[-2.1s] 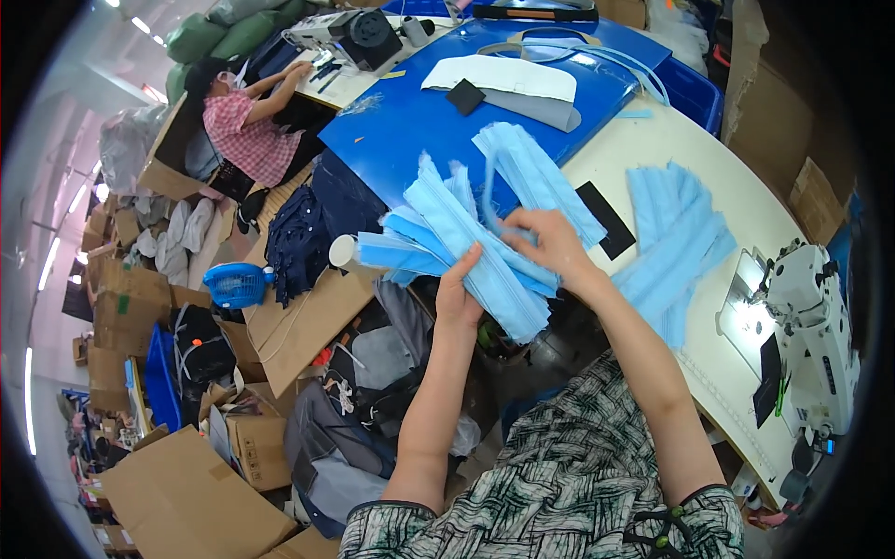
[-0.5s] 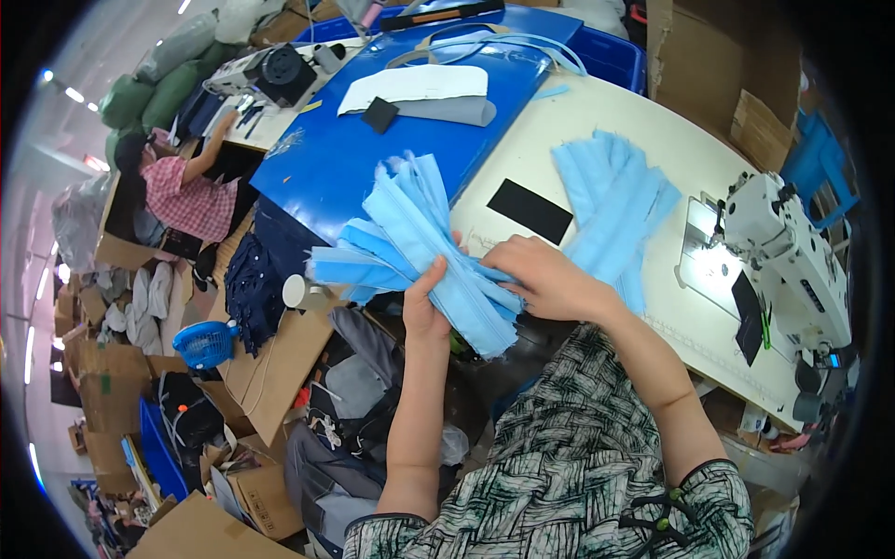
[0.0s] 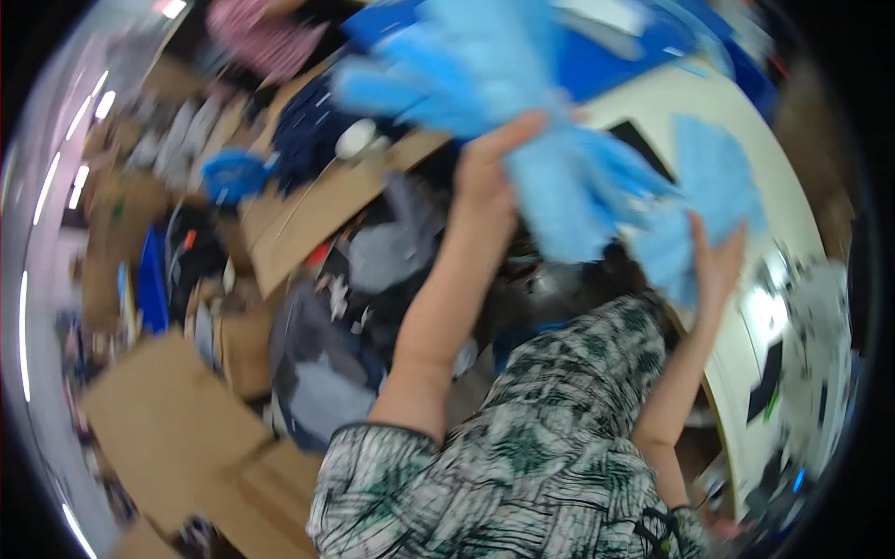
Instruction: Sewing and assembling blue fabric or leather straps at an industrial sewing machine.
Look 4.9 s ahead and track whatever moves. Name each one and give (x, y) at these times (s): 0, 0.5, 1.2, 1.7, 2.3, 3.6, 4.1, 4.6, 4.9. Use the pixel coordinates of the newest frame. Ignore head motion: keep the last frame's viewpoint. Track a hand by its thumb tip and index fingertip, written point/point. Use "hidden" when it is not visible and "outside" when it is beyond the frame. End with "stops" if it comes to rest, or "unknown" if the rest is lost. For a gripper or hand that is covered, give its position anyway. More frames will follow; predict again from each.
large fanned bundle of light blue fabric strips: (517, 112) (628, 219) (509, 251) (549, 293) (479, 374) (477, 345) (491, 340) (471, 355) (474, 369)
long bundle of light blue fabric strips: (702, 210) (701, 217) (700, 227) (674, 225) (642, 218) stops
black pouch bag with strap and cable: (392, 307) (392, 307) (392, 307) (392, 307) (388, 310) (375, 334) (393, 328) (388, 326) (398, 324)
left hand: (532, 122)/(542, 82) (646, 286)/(654, 220) (527, 285)/(546, 266) (533, 357)/(552, 310) (487, 425)/(483, 393) (477, 361)/(458, 343) (486, 360)/(467, 333) (466, 372)/(449, 336) (474, 389)/(457, 360)
right hand: (695, 216)/(745, 220) (685, 206)/(714, 198) (716, 238)/(708, 225) (688, 202)/(711, 178) (413, 331)/(407, 329) (427, 344)/(424, 338) (436, 333)/(432, 333) (448, 319)/(434, 308) (452, 302)/(433, 291)

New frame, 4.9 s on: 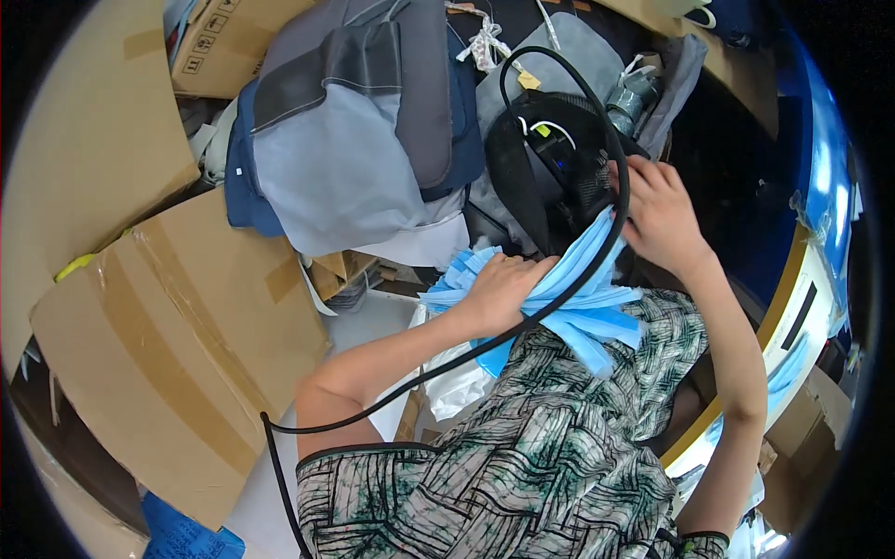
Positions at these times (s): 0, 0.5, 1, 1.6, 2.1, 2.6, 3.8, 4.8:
large fanned bundle of light blue fabric strips: (562, 291) (562, 292) (599, 311) (618, 265) (610, 282) (594, 292) (428, 223) (802, 346)
black pouch bag with strap and cable: (557, 168) (555, 167) (558, 164) (561, 164) (564, 187) (583, 188) (686, 253) hidden
left hand: (540, 308)/(553, 261) (533, 311)/(550, 268) (555, 331)/(589, 288) (604, 280)/(599, 234) (594, 308)/(594, 266) (553, 319)/(576, 279) (439, 265)/(420, 241) (798, 364)/(811, 317)
right hand: (625, 213)/(619, 178) (614, 228)/(600, 210) (593, 235)/(597, 227) (589, 228)/(590, 223) (572, 187)/(570, 181) (608, 83)/(610, 82) (765, 180)/(716, 154) (774, 402)/(774, 416)

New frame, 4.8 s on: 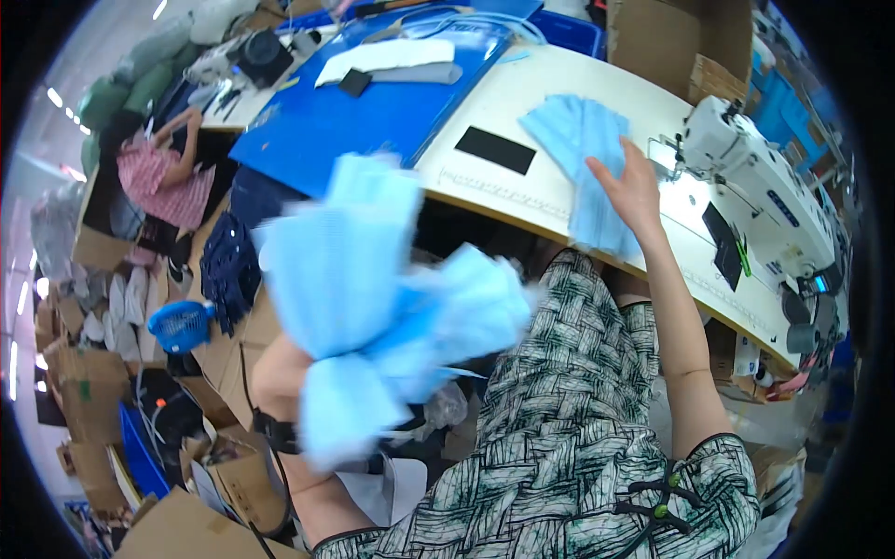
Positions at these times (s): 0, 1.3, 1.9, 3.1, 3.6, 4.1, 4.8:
large fanned bundle of light blue fabric strips: (375, 307) (513, 93) (821, 265) (835, 389) (843, 362) (843, 344) hidden
long bundle of light blue fabric strips: (590, 168) (642, 268) (759, 469) hidden hidden hidden hidden
left hand: (340, 372)/(345, 318) (554, 138)/(533, 142) (831, 296)/(810, 300) unknown
right hand: (579, 157)/(606, 135) (667, 298)/(624, 284) (756, 493)/(741, 471) unknown

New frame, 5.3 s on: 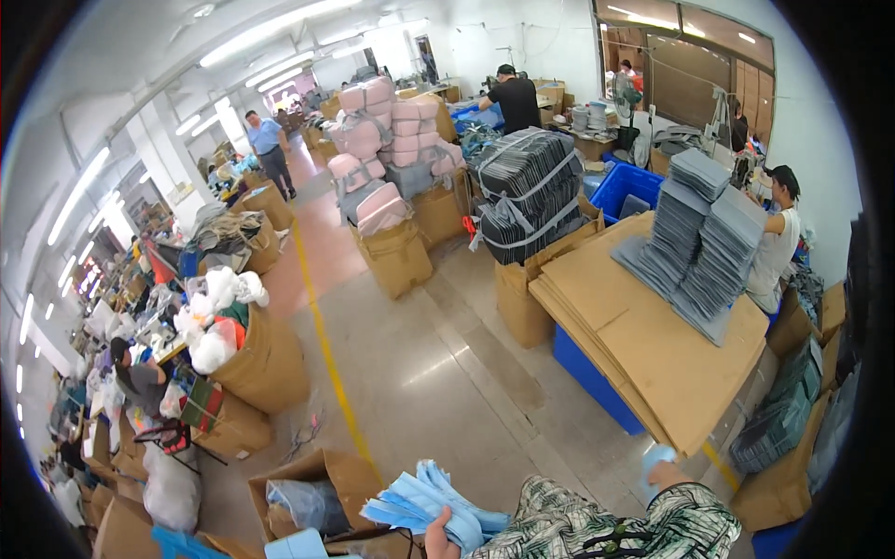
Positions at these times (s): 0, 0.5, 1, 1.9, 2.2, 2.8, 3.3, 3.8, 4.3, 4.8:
large fanned bundle of light blue fabric strips: (434, 510) (382, 336) (322, 266) (287, 200) (288, 186) (289, 162) (290, 151) (288, 144) (289, 141) (292, 135)
long bundle of light blue fabric strips: (657, 465) (522, 351) (366, 259) (305, 168) (328, 155) (310, 138) (320, 126) (303, 127) (316, 120) (308, 120)
black pouch bag with strap and cable: hidden hidden (312, 287) (275, 213) (281, 194) (281, 169) (284, 157) (279, 152) (284, 146) (286, 139)
left hand: (399, 500)/(415, 494) (381, 314)/(393, 318) (332, 263)/(337, 267) (291, 197)/(295, 200) (292, 181)/(295, 185) (291, 158)/(294, 161) (291, 148)/(293, 151) (289, 142)/(292, 143) (290, 139)/(292, 141) (294, 133)/(296, 134)
right hand: (639, 480)/(644, 468) (523, 355)/(522, 353) (365, 258)/(365, 260) (305, 168)/(307, 168) (327, 154)/(331, 154) (310, 137)/(312, 138) (319, 126)/(321, 128) (304, 126)/(303, 128) (315, 120)/(316, 121) (308, 119)/(309, 120)

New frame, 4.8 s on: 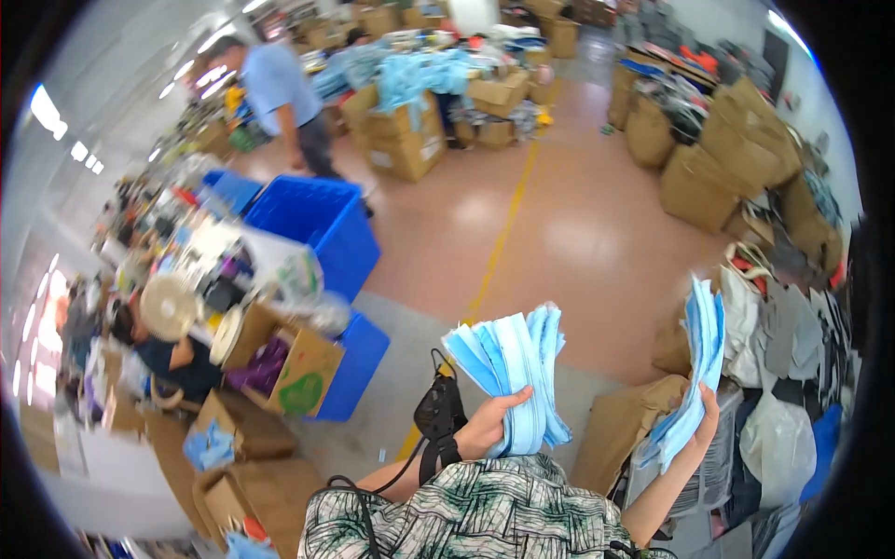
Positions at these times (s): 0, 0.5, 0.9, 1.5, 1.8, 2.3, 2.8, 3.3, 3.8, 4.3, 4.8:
large fanned bundle of light blue fabric strips: (515, 377) (621, 219) (669, 163) (743, 163) (769, 172) (808, 205) (832, 226) (849, 251) hidden hidden hidden
long bundle of light blue fabric strips: (696, 375) (767, 299) (758, 188) (812, 254) (808, 196) (837, 254) hidden hidden hidden hidden hidden
black pouch bag with strap and cable: (439, 408) (583, 229) (636, 154) (725, 147) (757, 156) (796, 184) (825, 212) (843, 235) hidden hidden hidden
left hand: (531, 390)/(541, 388) (632, 223)/(630, 229) (679, 167)/(677, 177) (746, 165)/(745, 174) (773, 173)/(772, 181) (809, 204)/(808, 212) (834, 226)/(832, 232) (850, 251)/(849, 257) unknown
right hand: (703, 386)/(699, 379) (770, 295)/(765, 297) (761, 190)/(760, 194) (812, 250)/(810, 258) (811, 195)/(812, 201) (839, 251)/(837, 258) unknown

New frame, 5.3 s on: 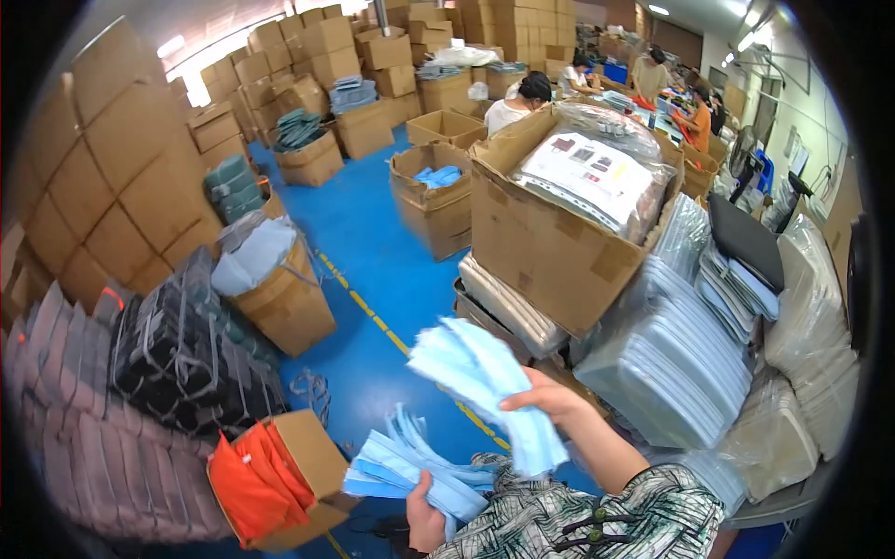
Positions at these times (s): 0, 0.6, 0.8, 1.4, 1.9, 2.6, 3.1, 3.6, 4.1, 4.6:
large fanned bundle of light blue fabric strips: (417, 472) (348, 295) (348, 253) (397, 182) (410, 154) (482, 131) (514, 129) (542, 121) (598, 116) (585, 115)
long bundle of light blue fabric strips: (489, 389) (371, 255) (373, 226) (417, 163) (429, 149) (498, 134) (522, 129) hidden hidden hidden
black pouch bag with strap and cable: (394, 531) (331, 318) (331, 273) (374, 193) (413, 168) (458, 141) (491, 138) (491, 112) (513, 117) (516, 117)
left hand: (427, 470)/(436, 459) (366, 294)/(376, 295) (366, 263)/(374, 263) (406, 188)/(414, 191) (419, 161)/(424, 160) (487, 140)/(489, 141) (514, 139)/(519, 141) (521, 117)/(529, 119) (509, 110)/(509, 115) (504, 106)/(502, 114)
right hand: (505, 409)/(491, 378) (371, 259)/(374, 249) (366, 229)/(376, 223) (412, 160)/(422, 166) (424, 147)/(429, 155) (491, 127)/(494, 132) (511, 123)/(516, 127) (542, 119)/(547, 125) (598, 116)/(601, 120) (585, 112)/(589, 117)

